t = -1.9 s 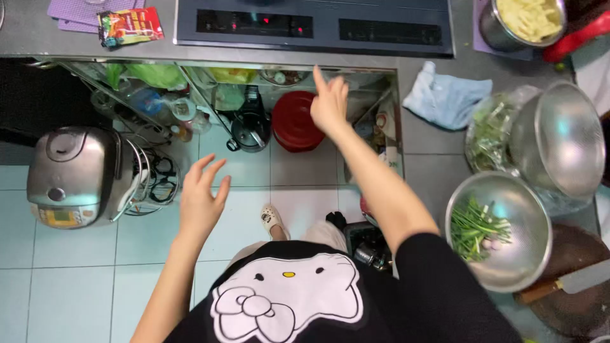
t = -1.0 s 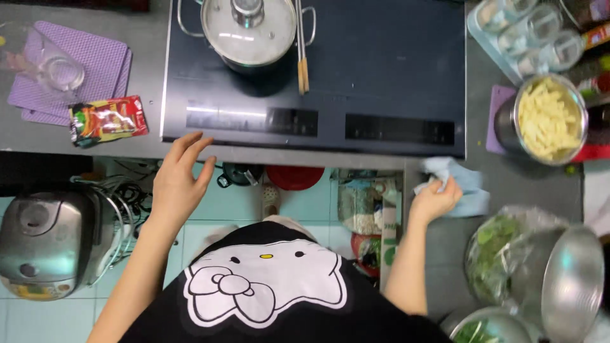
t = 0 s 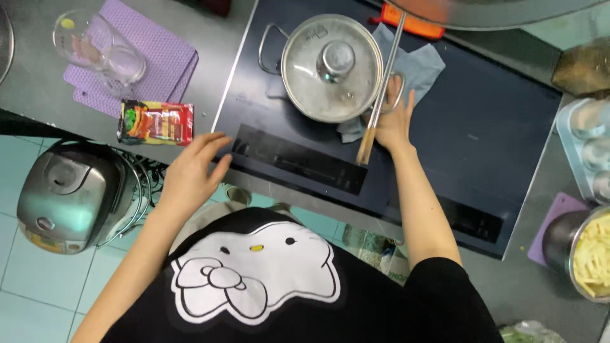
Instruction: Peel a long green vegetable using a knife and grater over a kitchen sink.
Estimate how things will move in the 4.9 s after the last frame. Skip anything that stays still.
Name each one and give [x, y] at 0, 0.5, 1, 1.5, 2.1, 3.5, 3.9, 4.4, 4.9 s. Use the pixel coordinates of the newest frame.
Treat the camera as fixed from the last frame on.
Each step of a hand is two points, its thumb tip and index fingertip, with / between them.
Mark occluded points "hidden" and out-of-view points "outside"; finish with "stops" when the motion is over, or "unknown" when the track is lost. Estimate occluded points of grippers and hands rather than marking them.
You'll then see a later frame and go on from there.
light blue cloth: [405, 71] [326, 136] [326, 136] [326, 136] [326, 136] hidden hidden hidden hidden
long metal chopsticks with wooden handles: [382, 88] [382, 88] [358, 174] [213, 242] [284, 211] hidden hidden hidden hidden
left hand: [228, 156]/[227, 136] [237, 156]/[240, 135] [231, 203]/[235, 182] [208, 273]/[228, 244] [141, 327]/[179, 303] outside outside outside outside
right hand: [363, 117]/[372, 89] [386, 124]/[386, 94] [344, 194]/[333, 187] [232, 275]/[224, 266] [289, 265]/[278, 242] outside outside outside outside

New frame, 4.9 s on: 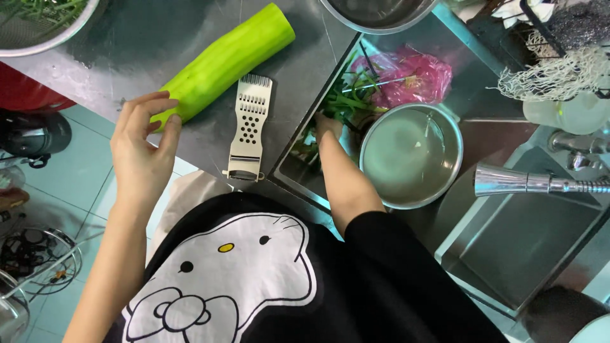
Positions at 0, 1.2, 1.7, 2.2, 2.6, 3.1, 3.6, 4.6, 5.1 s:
white grater-peeler: [250, 128] [250, 128] [250, 128] [259, 136] [151, 75] [124, 77] stops
dark square-tipped knife: hidden [350, 154] [354, 155] [363, 169] [335, 138] [266, 129] [266, 132] [275, 124] [278, 127]
peeled green gourd (main piece): [226, 62] [226, 62] [226, 62] [226, 62] [226, 62] [235, 117] [247, 121] [242, 128] [242, 128]
left hand: [175, 119]/[172, 105] [161, 108]/[157, 98] [146, 118]/[142, 108] [258, 162]/[258, 123] [163, 111]/[142, 62] [226, 155]/[201, 116] [225, 168]/[199, 115] [307, 59]/[306, 17] [309, 64]/[307, 24]
right hand: [315, 114]/[327, 123] [370, 166]/[355, 153] [357, 181]/[359, 163] [366, 178]/[352, 184] [328, 170]/[326, 149] [285, 170]/[287, 154] [286, 170]/[285, 159] [288, 153]/[295, 147] [290, 154]/[300, 160]

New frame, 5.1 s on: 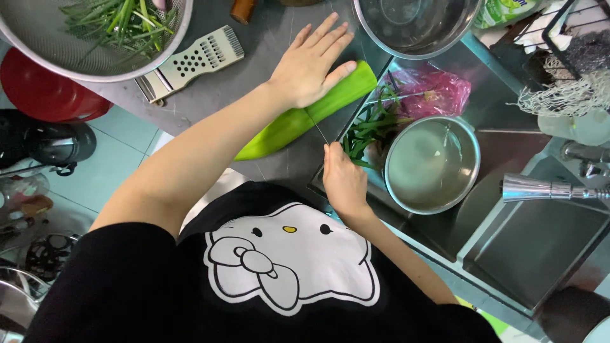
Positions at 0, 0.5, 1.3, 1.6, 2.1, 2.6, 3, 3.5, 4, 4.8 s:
dark square-tipped knife: [315, 125] [311, 124] [304, 121] [301, 118] [339, 107] [379, 126] [403, 129] [332, 150] [325, 151] [326, 164]
peeled green gourd (main piece): [307, 112] [307, 112] [307, 112] [307, 112] [307, 112] [359, 88] [337, 127] [315, 151] [320, 177] [320, 177]
tapered green gourd half: hidden hidden hidden hidden [283, 121] [255, 86] stops
left hand: [351, 69]/[349, 35] [346, 64]/[349, 29] [329, 62]/[339, 34] [314, 122]/[290, 86] [290, 146]/[274, 103] [359, 106]/[347, 49] [326, 142]/[330, 94] [306, 163]/[301, 113] [318, 87]/[310, 56] [326, 100]/[327, 86]
right hand: [325, 150]/[334, 156] [319, 147]/[329, 155] [309, 141]/[318, 142] [310, 139]/[317, 143] [341, 145]/[337, 149] [369, 158]/[356, 163] [391, 168]/[377, 170] [355, 178]/[364, 182] [347, 179]/[361, 184] [349, 188]/[365, 192]

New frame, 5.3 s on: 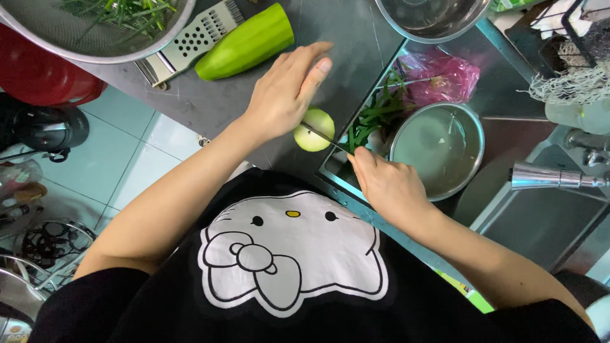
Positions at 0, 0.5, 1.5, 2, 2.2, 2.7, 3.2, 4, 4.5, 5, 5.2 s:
dark square-tipped knife: [326, 137] [324, 138] [318, 143] [309, 121] [302, 110] [315, 70] [328, 60] [300, 127] [322, 132] [333, 117] [332, 120]
peeled green gourd (main piece): [314, 131] [314, 131] [314, 131] [303, 123] [290, 138] [285, 112] [300, 90] [335, 84] [387, 129] [388, 116] [390, 115]
lengthwise-split gourd piece: hidden hidden hidden hidden [321, 92] [336, 33] stops
left hand: [326, 68]/[327, 47] [332, 73]/[336, 49] [311, 94]/[315, 70] [316, 142]/[292, 76] [299, 157]/[285, 99] [274, 125]/[279, 115] [294, 144]/[305, 80] [315, 30]/[342, 36] [355, 59]/[399, 52] [349, 57]/[381, 66] [348, 56]/[381, 61]
right hand: [350, 163]/[366, 167] [349, 163]/[363, 165] [330, 150]/[335, 145] [325, 138]/[326, 109] [322, 133]/[321, 112] [335, 100]/[325, 95] [334, 95]/[324, 88] [309, 157]/[379, 83] [325, 165]/[405, 102] [339, 157]/[410, 100] [338, 160]/[399, 100]

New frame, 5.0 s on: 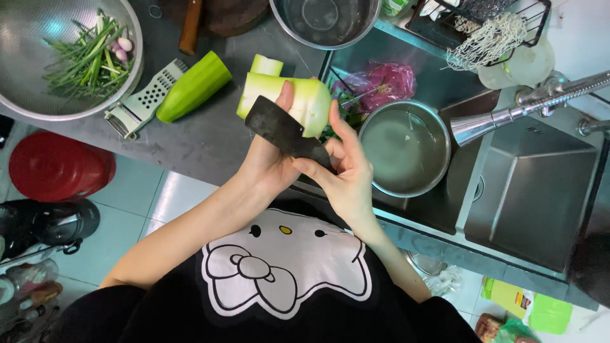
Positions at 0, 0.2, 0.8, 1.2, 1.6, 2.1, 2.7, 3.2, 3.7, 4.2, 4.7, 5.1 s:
dark square-tipped knife: [287, 133] [288, 136] [294, 111] [295, 129] [305, 122] [305, 142] [311, 127] [333, 156] [352, 107] [379, 39] [289, 125] [290, 129]
peeled green gourd (main piece): [288, 103] [288, 103] [282, 99] [291, 106] [293, 113] [296, 113] [297, 115] [273, 100] [304, 119] [308, 116] [277, 65] [280, 75]
left hand: [281, 88]/[310, 89] [279, 87]/[307, 85] [281, 96]/[301, 92] [290, 92]/[304, 99] [295, 106]/[307, 100] [304, 105]/[314, 109] [299, 109]/[311, 107] [285, 104]/[295, 99] [318, 142]/[309, 90] [276, 78]/[328, 103] [218, 53]/[300, 54] [219, 63]/[297, 63]
right hand: [302, 162]/[340, 106] [303, 166]/[332, 108] [307, 150]/[330, 107] [313, 158]/[336, 100] [322, 152]/[346, 107] [327, 166]/[335, 118] [323, 161]/[329, 120] [345, 151]/[335, 141] [343, 124]/[326, 127] [368, 78]/[351, 81] [304, 162]/[332, 106] [303, 165]/[332, 113]

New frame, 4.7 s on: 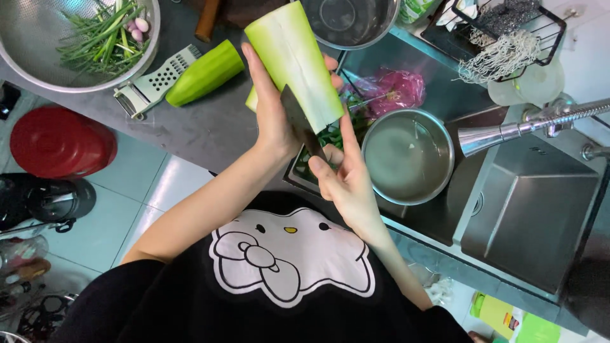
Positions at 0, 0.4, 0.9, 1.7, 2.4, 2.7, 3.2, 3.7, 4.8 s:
dark square-tipped knife: [302, 126] [302, 130] [303, 123] [304, 123] [336, 97] [327, 85] [328, 89] [340, 82] [309, 99]
peeled green gourd (main piece): [295, 67] [296, 77] [298, 92] [297, 88] [267, 63] [270, 63] [270, 72] [274, 67] [280, 73]
left hand: [240, 50]/[320, 58] [240, 60]/[316, 66] [245, 68]/[318, 76] [247, 54]/[319, 73] [209, 39]/[281, 39] [208, 36]/[285, 40] [211, 53]/[288, 52] [214, 50]/[295, 48] [242, 40]/[299, 56]
right hand: [314, 163]/[346, 111] [312, 167]/[344, 118] [317, 156]/[333, 121] [315, 150]/[320, 134] [340, 137]/[326, 141] [328, 127]/[323, 136] [323, 131]/[322, 146] [330, 126]/[325, 140] [309, 134]/[303, 150]

